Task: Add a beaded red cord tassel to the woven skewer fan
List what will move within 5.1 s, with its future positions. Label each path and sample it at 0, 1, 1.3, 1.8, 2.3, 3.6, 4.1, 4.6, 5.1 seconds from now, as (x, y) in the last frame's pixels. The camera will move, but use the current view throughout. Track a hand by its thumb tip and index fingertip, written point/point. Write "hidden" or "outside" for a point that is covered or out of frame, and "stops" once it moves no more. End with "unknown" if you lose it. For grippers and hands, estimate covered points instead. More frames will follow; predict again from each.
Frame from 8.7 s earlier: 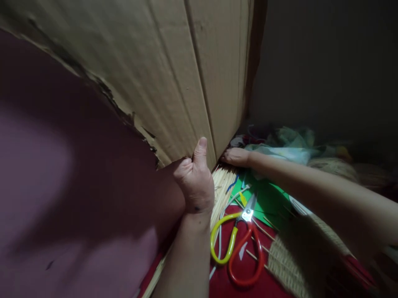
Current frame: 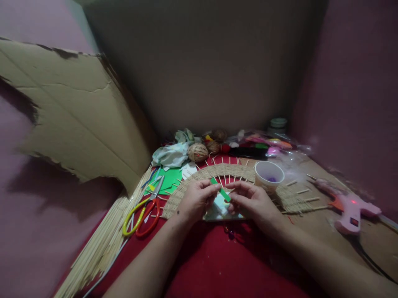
red and yellow scissors: (148, 207) (152, 205) (146, 207) (187, 237) (163, 226) hidden (151, 193) (139, 193) (151, 188)
small green paper strip: (221, 190) (227, 190) (228, 191) (225, 181) (188, 180) (173, 176) (201, 181) (238, 194) (238, 191)
left hand: (222, 185)/(213, 195) (145, 214)/(147, 211) (144, 221)/(143, 211) (197, 245)/(207, 212) (179, 228)/(183, 192) unknown
right hand: (228, 196)/(226, 189) (230, 195)/(234, 197) (232, 195)/(237, 197) (231, 188)/(236, 189) (191, 184)/(199, 185) (172, 174)/(174, 172) (199, 182)/(208, 185) (239, 198)/(237, 191) (242, 196)/(237, 186)

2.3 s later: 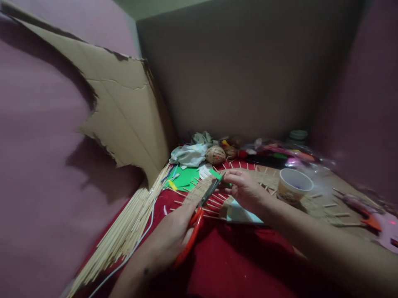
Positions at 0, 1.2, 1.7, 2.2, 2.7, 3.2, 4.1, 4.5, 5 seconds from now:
red and yellow scissors: (198, 212) hidden (172, 186) (165, 183) (175, 180) (175, 180) (175, 180) (175, 180) (170, 180)
small green paper strip: (216, 175) (194, 172) (228, 178) (264, 195) (265, 191) (260, 196) (262, 200) (264, 199) (263, 194)
right hand: (220, 178)/(227, 180) (193, 170)/(196, 168) (227, 178)/(233, 182) (267, 198)/(262, 192) (271, 196)/(262, 187) (267, 201)/(263, 191) (266, 201)/(263, 193) (266, 203)/(266, 203) (262, 194)/(266, 198)

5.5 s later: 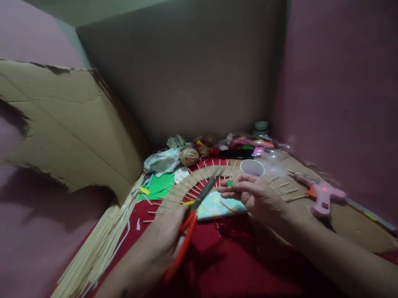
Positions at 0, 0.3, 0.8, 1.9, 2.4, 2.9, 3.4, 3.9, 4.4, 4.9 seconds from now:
red and yellow scissors: (190, 214) (209, 220) (213, 221) (212, 224) (158, 191) (147, 198) (142, 202) stops
small green paper strip: (230, 184) (235, 183) (236, 187) (235, 191) (226, 194) (226, 196) (230, 201) (228, 196) (225, 193) (225, 198)
left hand: (194, 226)/(195, 225) (212, 234)/(213, 232) (217, 235)/(215, 232) (212, 241)/(213, 235) (158, 202)/(156, 201) (149, 199)/(142, 205) (230, 196)/(225, 205) (230, 193)/(226, 197) (228, 197)/(225, 203) (228, 202)/(226, 206)
right hand: (231, 186)/(237, 185) (237, 185)/(243, 184) (236, 188)/(242, 188) (235, 191)/(242, 189) (229, 194)/(231, 195) (229, 199)/(225, 190) (231, 207)/(226, 193) (231, 200)/(231, 198) (230, 203)/(225, 202) (229, 203)/(224, 200)

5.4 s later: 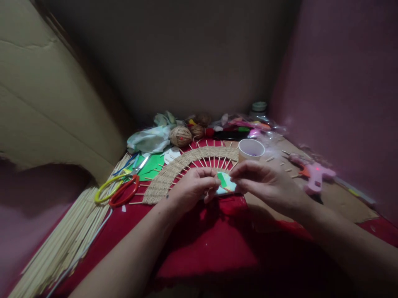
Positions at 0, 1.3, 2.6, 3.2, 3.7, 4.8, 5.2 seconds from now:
small green paper strip: (221, 180) (222, 191) (223, 192) (223, 190) (225, 192) (230, 195) (231, 196)
beaded red cord tassel: hidden (221, 208) (226, 209) (226, 204) stops
left hand: (222, 185)/(220, 188) (222, 193)/(219, 194) (222, 195)/(220, 196) (221, 195)/(219, 195) (226, 194)/(223, 196) (231, 200)/(231, 203) (230, 202)/(233, 202)
right hand: (235, 180)/(230, 181) (224, 205)/(230, 213) (230, 216)/(232, 208) (235, 206)/(231, 205) (235, 203)/(233, 208) (233, 201)/(229, 203) (234, 201)/(238, 210)

